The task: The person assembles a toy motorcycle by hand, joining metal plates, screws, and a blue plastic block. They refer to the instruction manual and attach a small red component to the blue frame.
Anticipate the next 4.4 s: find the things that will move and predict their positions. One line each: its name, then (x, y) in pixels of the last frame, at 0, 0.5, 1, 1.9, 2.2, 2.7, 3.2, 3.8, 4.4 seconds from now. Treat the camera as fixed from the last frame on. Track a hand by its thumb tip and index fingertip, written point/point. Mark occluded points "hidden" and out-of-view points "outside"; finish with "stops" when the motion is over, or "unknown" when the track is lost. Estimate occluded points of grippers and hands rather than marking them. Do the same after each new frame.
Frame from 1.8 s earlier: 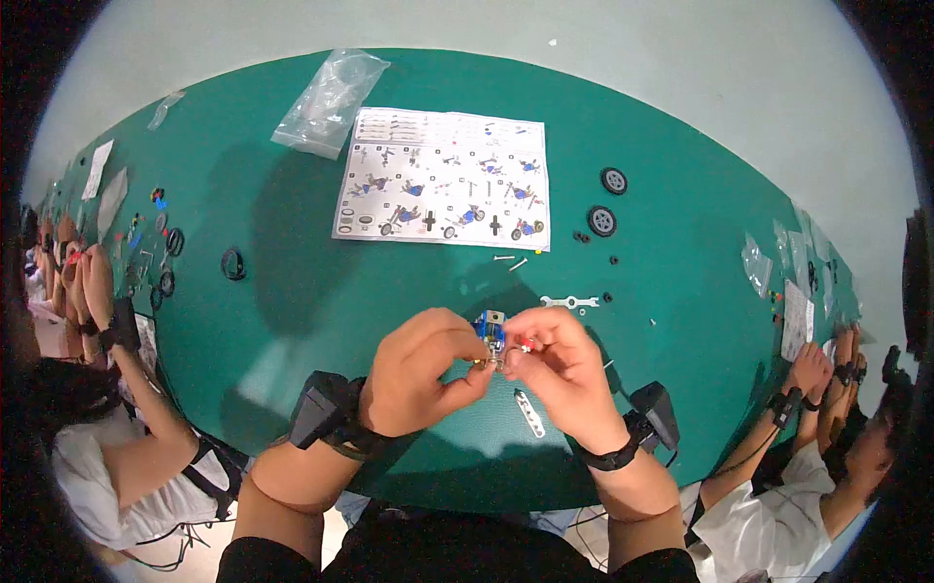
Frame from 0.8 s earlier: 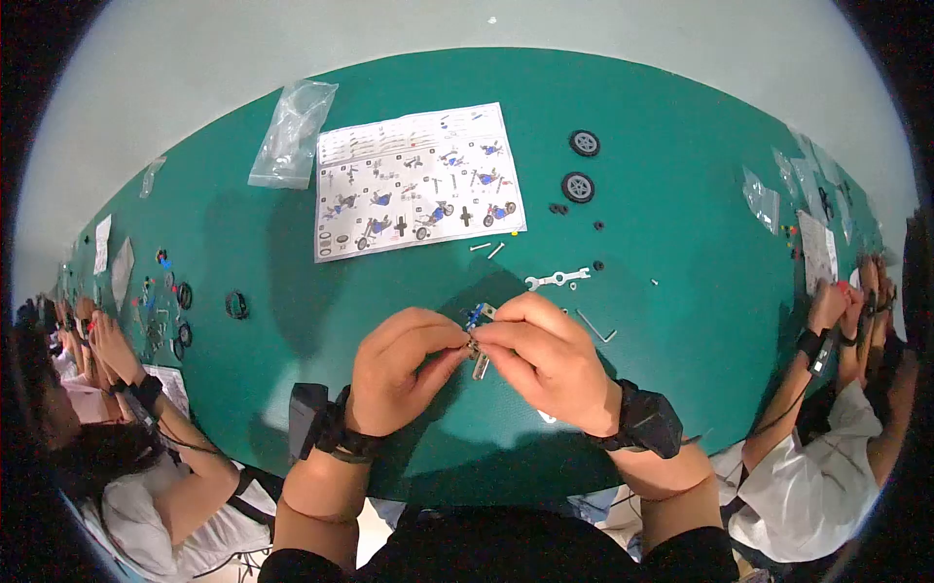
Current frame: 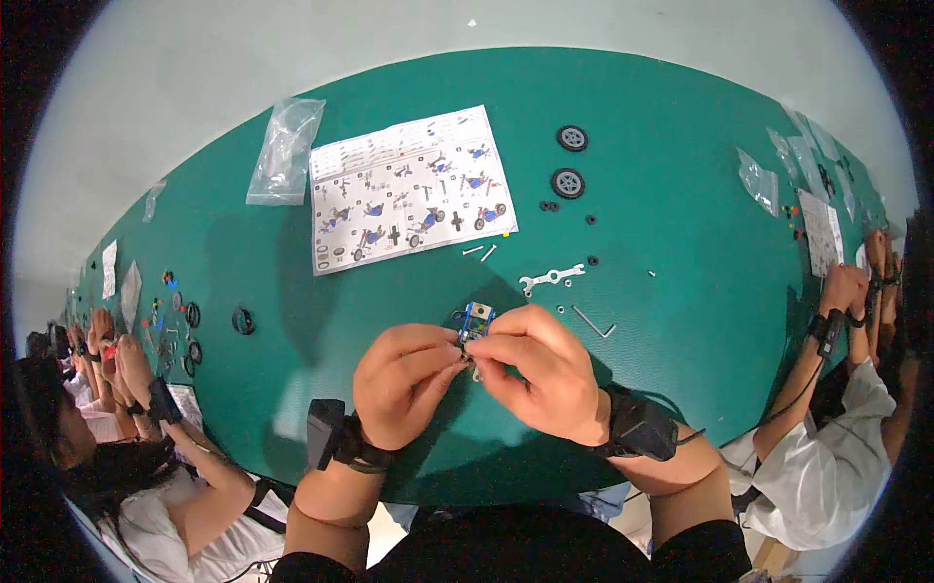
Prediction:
blue toy motorcycle frame assembly: (474, 321) (476, 326) (475, 335) (478, 331) (488, 347) (491, 362) stops
right hand: (483, 362)/(476, 345) (482, 368)/(473, 349) (480, 372)/(477, 354) (481, 370)/(480, 352) (474, 368)/(481, 320) (469, 372)/(470, 333) (471, 370)/(466, 339) stops

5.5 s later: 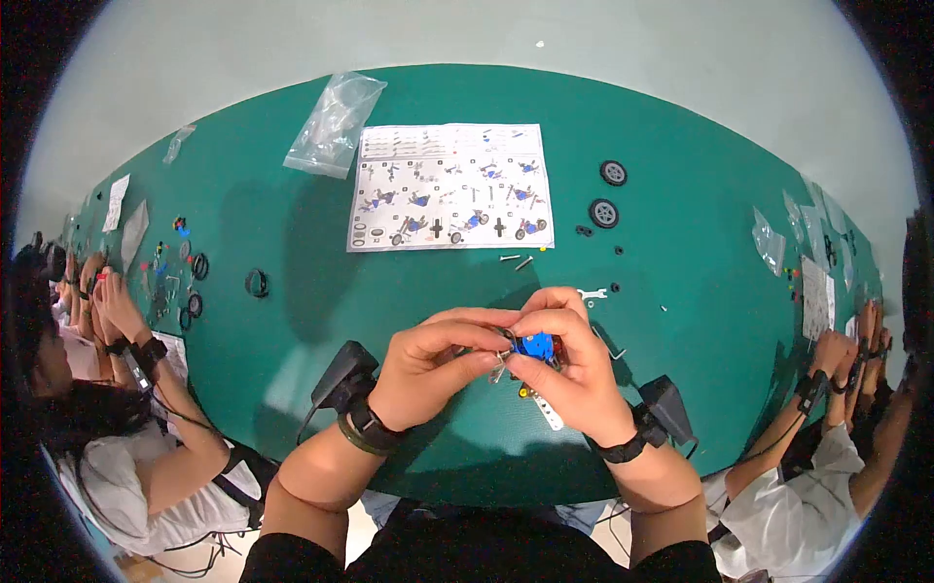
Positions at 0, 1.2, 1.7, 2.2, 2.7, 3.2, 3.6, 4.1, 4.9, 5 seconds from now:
blue toy motorcycle frame assembly: (536, 348) (531, 345) (518, 336) (427, 326) (398, 338) (413, 339) (435, 331) (428, 343) stops
small metal bracket with screw: (504, 354) (497, 355) (492, 336) (431, 299) (417, 298) (421, 298) (422, 298) (433, 303) (460, 312) (458, 315)
small red plastic component: hidden hidden hidden hidden hidden hidden hidden (494, 286) (474, 300) (471, 302)
left hand: (490, 362)/(505, 344) (490, 359)/(499, 342) (482, 342)/(499, 321) (418, 297)/(433, 286) (409, 296)/(417, 290) (408, 292)/(417, 287) (413, 294)/(418, 286) (422, 301)/(431, 294) (447, 320)/(451, 302) (446, 321)/(449, 306)
right hand: (509, 367)/(516, 332) (508, 362)/(518, 327) (506, 346)/(512, 320) (436, 312)/(447, 298) (430, 329)/(432, 296) (477, 336)/(464, 302) (487, 336)/(479, 315) (494, 296)/(488, 276) (485, 303)/(473, 287) (482, 306)/(472, 291)

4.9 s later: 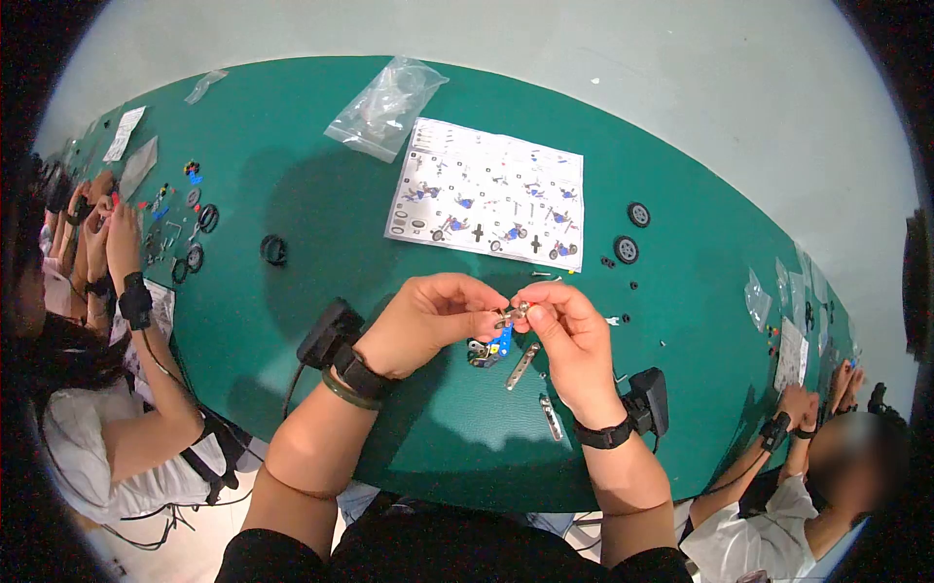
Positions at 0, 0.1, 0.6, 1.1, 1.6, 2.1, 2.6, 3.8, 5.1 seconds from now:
blue toy motorcycle frame assembly: (495, 344) (495, 344) (495, 344) (495, 344) (495, 344) (496, 337) (534, 344) (514, 298) (556, 352)
small metal bracket with screw: (505, 316) (503, 319) (503, 314) (504, 306) (469, 283) (477, 296) (482, 327) (454, 308) (521, 352)
small red plastic component: (521, 308) (520, 309) (509, 319) (504, 316) (462, 284) (465, 295) (469, 324) (435, 308) (508, 353)
left hand: (492, 323)/(497, 306) (490, 323)/(495, 309) (497, 326)/(496, 314) (493, 320)/(499, 297) (466, 294)/(469, 277) (468, 302)/(468, 286) (471, 330)/(475, 314) (452, 315)/(452, 296) (512, 359)/(523, 344)
right hand: (531, 312)/(523, 295) (529, 314)/(522, 299) (519, 326)/(514, 309) (514, 325)/(512, 310) (512, 331)/(509, 306) (498, 337)/(506, 325) (530, 343)/(529, 326) (587, 314)/(585, 301) (547, 358)/(557, 347)

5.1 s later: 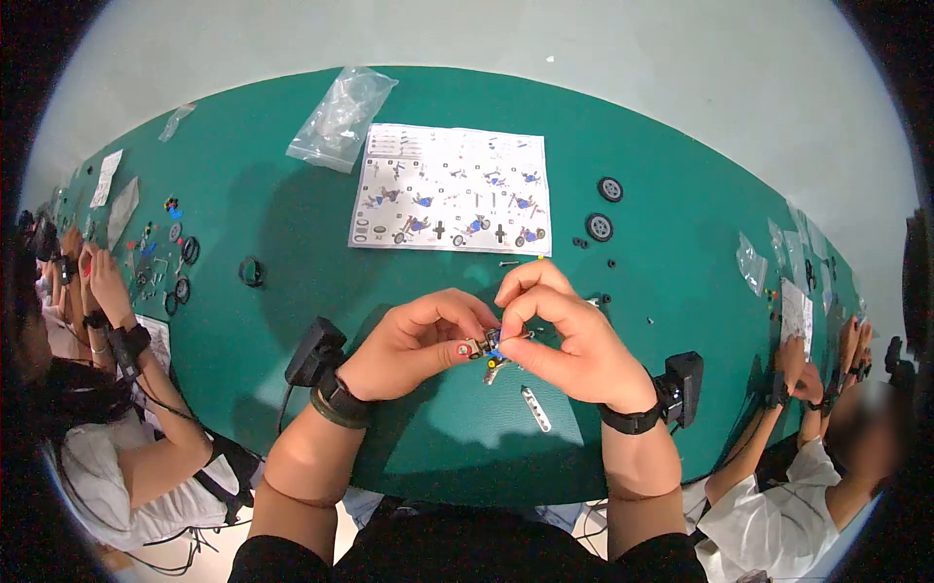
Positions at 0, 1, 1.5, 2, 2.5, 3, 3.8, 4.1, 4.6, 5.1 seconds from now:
blue toy motorcycle frame assembly: (496, 347) (495, 341) (503, 327) (495, 325) (497, 326) (491, 323) (472, 311) (424, 262) (401, 260) (407, 263)
small metal bracket with screw: (477, 347) (481, 339) (477, 326) (473, 316) (469, 315) (467, 318) (442, 313) (386, 264) (379, 254) (385, 255)
small red plastic component: (464, 350) (471, 343) (469, 331) (465, 320) (461, 321) (459, 325) (434, 318) (376, 270) (371, 260) (377, 261)
left hand: (469, 355)/(478, 339) (476, 343)/(482, 329) (474, 334)/(477, 316) (468, 325)/(470, 304) (465, 323)/(470, 307) (461, 325)/(465, 306) (442, 313)/(442, 297) (384, 270)/(379, 253) (377, 266)/(374, 247) (383, 264)/(383, 250)
right hand: (505, 351)/(513, 339) (495, 336)/(500, 322) (492, 336)/(495, 320) (487, 328)/(487, 314) (482, 326)/(486, 313) (473, 332)/(486, 317) (486, 325)/(489, 309) (470, 315)/(470, 303) (440, 291)/(443, 264) (437, 288)/(429, 266)

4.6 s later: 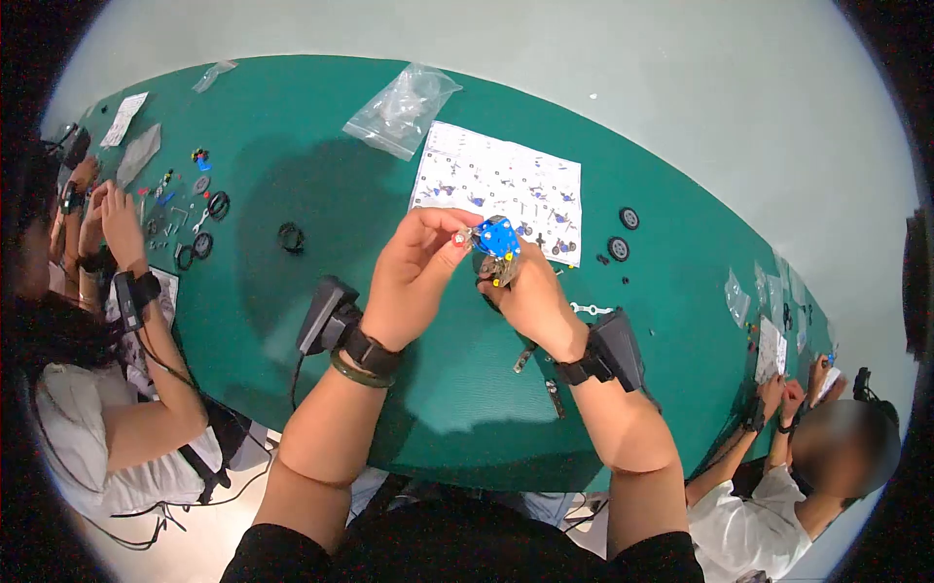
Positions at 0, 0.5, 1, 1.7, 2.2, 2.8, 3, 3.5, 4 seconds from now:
blue toy motorcycle frame assembly: (498, 242) (501, 246) (557, 342) (556, 382) (559, 360) (556, 307) (560, 309) stops
small metal bracket with screw: (468, 235) (472, 237) (533, 323) (543, 359) (547, 350) (546, 326) stops
small red plastic component: (460, 239) (463, 242) (525, 324) (536, 361) (541, 354) (539, 331) (545, 335) (541, 338) (537, 333)
left hand: (464, 245)/(465, 228) (470, 245)/(470, 233) (526, 329)/(531, 320) (536, 363)/(544, 353) (541, 354)/(547, 343) (530, 327)/(542, 310) (533, 328)/(545, 311) (544, 333)/(543, 317) (543, 333)/(542, 317)
right hand: (488, 283)/(496, 259) (489, 279)/(485, 258) (576, 319)/(578, 315) (557, 365)/(562, 354) (560, 348)/(564, 342) (550, 342)/(558, 317) (547, 342)/(558, 317) (552, 343)/(562, 323) (551, 340)/(564, 327)

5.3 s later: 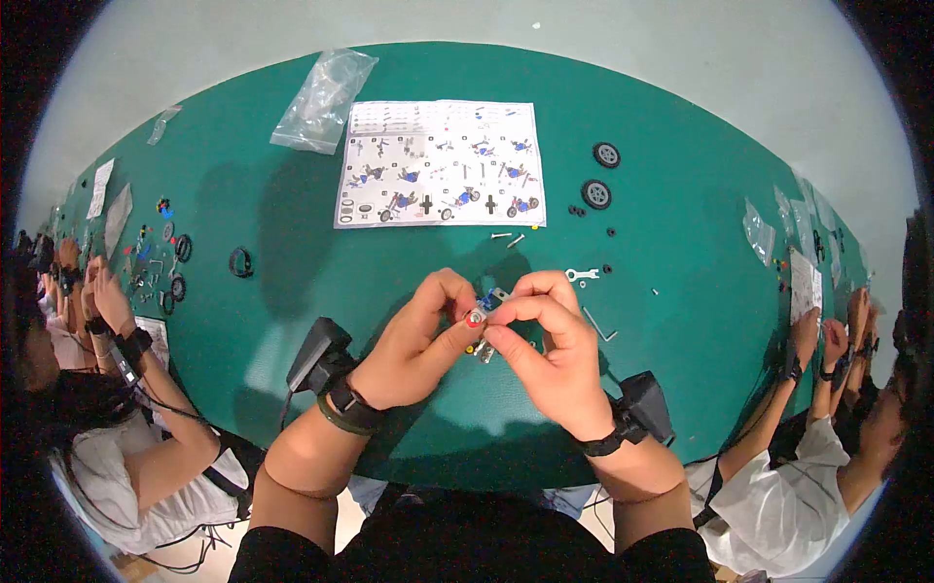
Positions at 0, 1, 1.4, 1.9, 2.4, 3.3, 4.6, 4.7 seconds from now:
blue toy motorcycle frame assembly: (492, 300) (481, 295) (500, 309) (496, 310) (499, 305) (513, 324) stops
small metal bracket with screw: (480, 312) (458, 307) (486, 346) (491, 351) (492, 346) (501, 357) (491, 341) (492, 341)
small red plastic component: (474, 319) (449, 314) (480, 356) (485, 364) (486, 359) (497, 369) (484, 347) (486, 347)
small silver nut: hidden (529, 309) (508, 322) (500, 339) (496, 334) hidden hidden hidden
left hand: (479, 327)/(471, 313) (460, 315)/(455, 305) (485, 347)/(480, 330) (485, 352)/(485, 334) (480, 346)/(485, 330) (487, 357)/(497, 346) (486, 346)/(483, 333) (485, 345)/(481, 330)
right hand: (491, 336)/(497, 322) (546, 310)/(547, 298) (512, 333)/(523, 322) (509, 347)/(515, 338) (505, 343)/(509, 329) (512, 356)/(518, 343) (500, 338)/(501, 323) (500, 336)/(502, 321)

